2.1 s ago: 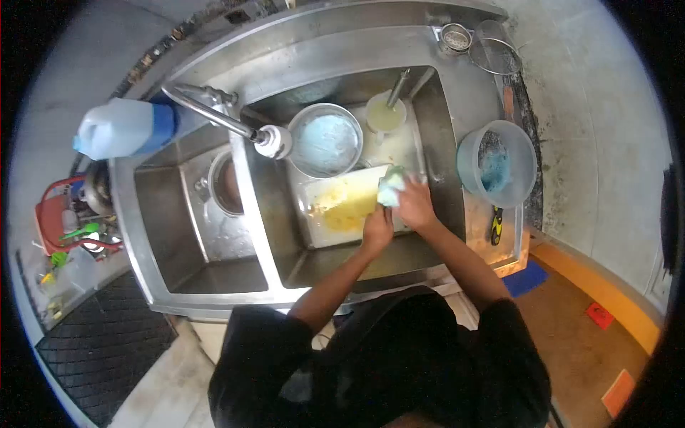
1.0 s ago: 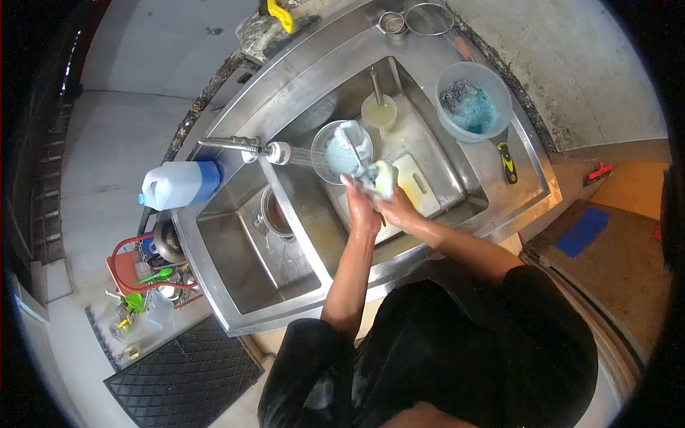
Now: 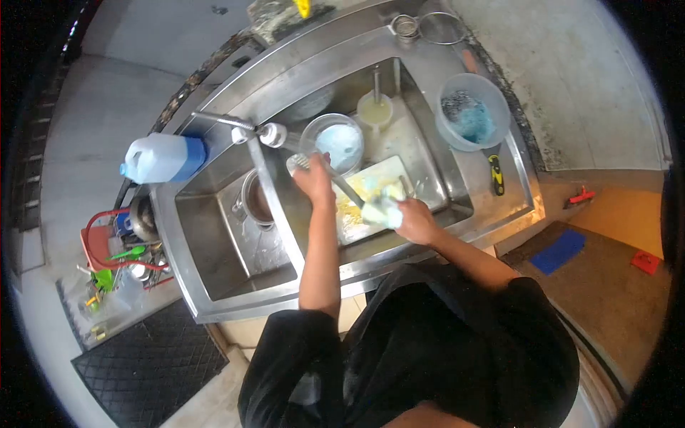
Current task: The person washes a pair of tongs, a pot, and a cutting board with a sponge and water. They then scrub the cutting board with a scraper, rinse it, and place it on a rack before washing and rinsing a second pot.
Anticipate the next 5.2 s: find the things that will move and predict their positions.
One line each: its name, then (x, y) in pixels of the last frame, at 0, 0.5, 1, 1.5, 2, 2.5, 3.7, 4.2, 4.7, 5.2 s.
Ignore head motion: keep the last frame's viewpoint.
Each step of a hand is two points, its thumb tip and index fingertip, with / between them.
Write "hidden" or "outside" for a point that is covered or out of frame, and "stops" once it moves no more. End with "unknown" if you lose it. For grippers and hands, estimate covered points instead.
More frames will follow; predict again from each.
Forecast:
yellow-green sponge with steel wool: (383, 207) (405, 204) (466, 162) (499, 128) (496, 126) (491, 94) (345, 199) (329, 202) (307, 201) (324, 218)
metal meat mallet: (337, 180) (353, 181) (345, 153) stops
white stained cutting board: (368, 199) (368, 199) (368, 199) (374, 204) (376, 193) (355, 201) (343, 213) (334, 209) (342, 210) (346, 211)
left hand: (315, 153)/(316, 152) (326, 145)/(333, 148) (341, 172)/(344, 174) (417, 195)/(410, 188) (421, 195)/(406, 187) (343, 223)/(344, 214) (317, 223)/(321, 225) (299, 218)/(310, 223) (306, 223)/(307, 223) (314, 229)/(316, 232)
right hand: (397, 223)/(385, 202) (406, 220)/(407, 206) (456, 170)/(460, 151) (486, 131)/(500, 128) (484, 142)/(493, 135) (490, 115)/(495, 104) (342, 212)/(341, 197) (329, 209)/(337, 202) (318, 209)/(324, 203) (327, 222)/(337, 215)

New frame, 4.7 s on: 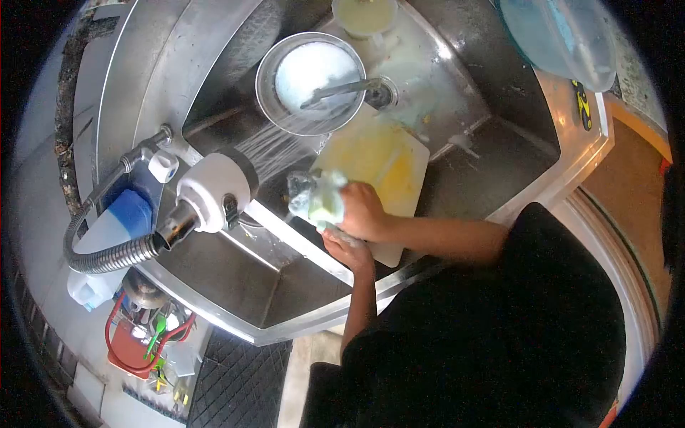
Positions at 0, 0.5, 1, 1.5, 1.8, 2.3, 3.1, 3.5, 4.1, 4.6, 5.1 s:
yellow-green sponge with steel wool: (318, 197) (349, 202) (376, 179) (402, 142) (366, 200) (600, 89) (544, 1) (569, 29) stops
white stained cutting board: (369, 180) (371, 174) (373, 169) (372, 166) (376, 169) (393, 198) (312, 285) (264, 220) (249, 229) (251, 207) (254, 223)
left hand: (334, 231)/(330, 222) (343, 225)/(344, 221) (325, 211)/(338, 193) (324, 208)/(338, 191) (323, 209)/(341, 190) (353, 210)/(365, 200) (258, 288)/(281, 280) (223, 250)/(241, 243) (220, 233)/(240, 224) (215, 236)/(231, 226) (212, 227)/(230, 220)
right hand: (339, 199)/(343, 187) (356, 207)/(365, 189) (391, 191)/(398, 173) (418, 156)/(423, 151) (376, 221)/(381, 202) (589, 98)/(575, 82) (553, 22)/(559, 7) (321, 100)/(332, 96) (234, 153)/(202, 123) (245, 214)/(213, 198) (254, 160)/(267, 129)

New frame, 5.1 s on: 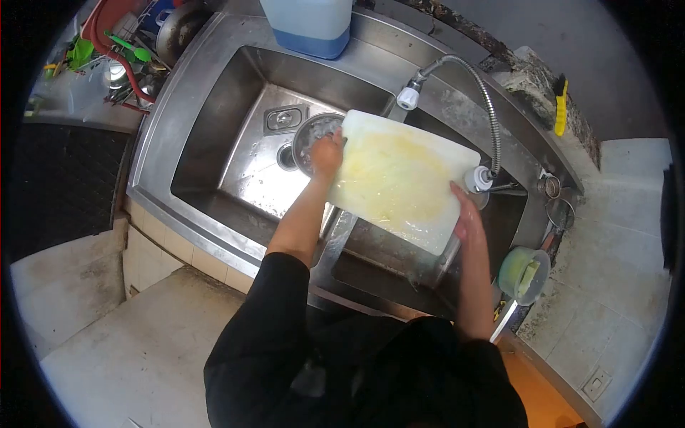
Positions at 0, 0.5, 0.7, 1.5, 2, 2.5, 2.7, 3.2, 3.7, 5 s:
white stained cutting board: (402, 180) (416, 185) (413, 175) (411, 165) (416, 170) (400, 165) (405, 159) (402, 155) (410, 157) (395, 168)
left hand: (340, 130)/(334, 142) (438, 169)/(425, 147) (472, 211)/(468, 176) (449, 225)/(448, 192) (423, 182)/(421, 157) (439, 249)/(433, 218) (415, 233)/(413, 206) (407, 214)/(397, 187) (363, 129)/(341, 129) (349, 143)/(323, 152)
right hand: (453, 182)/(451, 179) (477, 196)/(465, 194) (473, 192)/(468, 192) (468, 185)/(461, 183) (469, 188)/(463, 187) (463, 182)/(458, 182) (465, 173)/(458, 167) (460, 172)/(456, 167) (448, 171)/(459, 175) (485, 320)/(491, 319)

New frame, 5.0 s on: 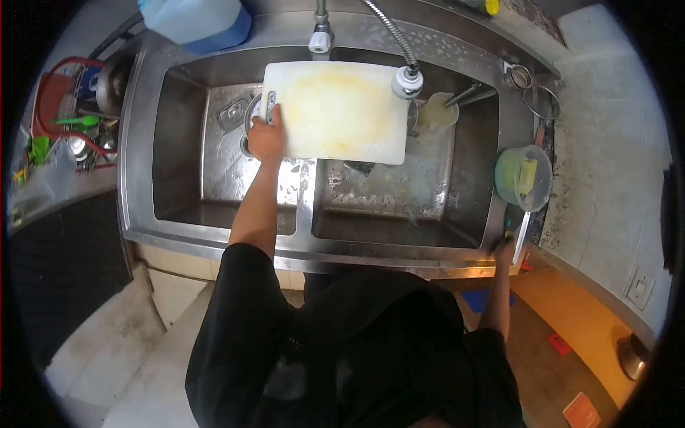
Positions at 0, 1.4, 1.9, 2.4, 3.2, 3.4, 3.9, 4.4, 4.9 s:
white stained cutting board: (335, 111) (330, 114) (335, 112) (332, 115) (339, 125) (340, 123) (346, 121) (365, 104) (355, 117)
scraper with yellow-black handle: (511, 228) (330, 138) (343, 150) (371, 123) (311, 113) (329, 145) (420, 135) (447, 111) (435, 130)
left hand: (278, 107)/(263, 125) (260, 111)/(266, 121) (263, 109)/(266, 119) (290, 112)/(263, 123) (265, 101)/(274, 114) (271, 102)/(273, 110) (297, 108)/(268, 104) (402, 134)/(381, 96) (343, 86)/(311, 70)
right hand: (501, 239)/(507, 237) (342, 145)/(338, 131) (356, 161)/(353, 145) (382, 136)/(381, 121) (330, 130)/(323, 117) (351, 158)/(341, 142) (406, 127)/(399, 128) (428, 113)/(424, 110) (417, 132)/(417, 130)

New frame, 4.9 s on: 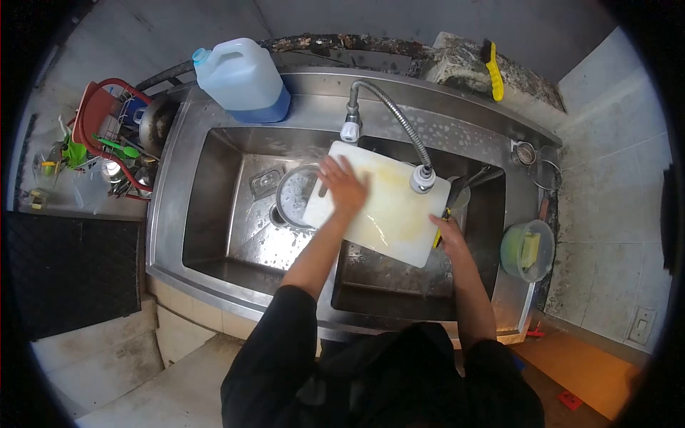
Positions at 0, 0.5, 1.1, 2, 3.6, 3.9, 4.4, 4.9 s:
white stained cutting board: (377, 202) (370, 202) (352, 206) (167, 334) (62, 137) (81, 129) (86, 122) (78, 110)
scraper with yellow-black handle: (446, 214) (436, 196) (449, 202) (342, 292) (182, 251) (184, 253) (181, 254) (269, 379)
left hand: (368, 173)/(341, 157) (313, 197)/(299, 201) (307, 217)/(306, 221) (155, 377)/(163, 372) (44, 111)/(48, 106) (64, 97)/(70, 90) (80, 92)/(88, 91) (85, 208)/(79, 199)
right hand: (430, 217)/(431, 214) (426, 203)/(432, 200) (442, 226)/(448, 222) (338, 320)/(347, 309) (169, 265)/(171, 257) (171, 267)/(173, 260) (170, 270)/(175, 265) (248, 383)/(257, 384)

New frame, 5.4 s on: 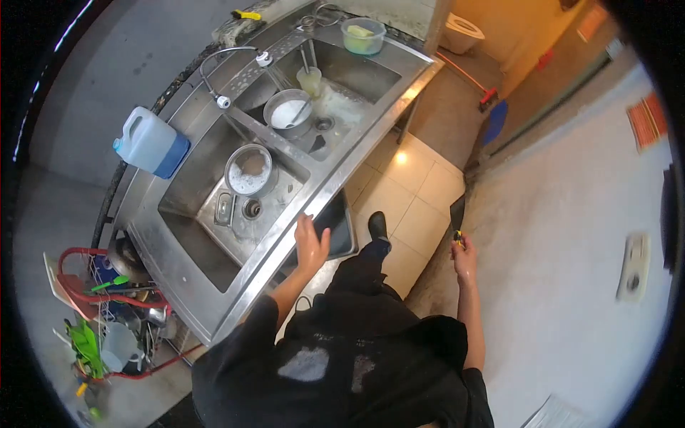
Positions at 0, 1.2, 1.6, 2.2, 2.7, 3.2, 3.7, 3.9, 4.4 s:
metal meat mallet: (300, 112) (300, 112) (303, 118) (283, 110) (298, 84) (323, 99) (313, 96) (309, 93) (304, 94)
scraper with yellow-black handle: (458, 225) (401, 61) stops
dark scouring pad: (318, 142) (318, 142) (318, 142) (345, 133) (302, 59) (309, 85) (300, 81) (297, 83) (292, 83)
left hand: (326, 229)/(310, 216) (272, 97)/(277, 100) (307, 118)/(298, 116) (281, 106)/(283, 111) (289, 78)/(300, 82) (314, 91)/(314, 92) (310, 87)/(308, 94) (307, 83)/(304, 90) (301, 81)/(298, 89)
right hand: (453, 240)/(455, 231) (403, 63)/(402, 55) (333, 126)/(324, 125) (347, 133)/(346, 133) (299, 57)/(300, 53) (308, 83)/(304, 82) (301, 79)/(308, 82) (295, 80)/(302, 87) (293, 83)/(299, 88)

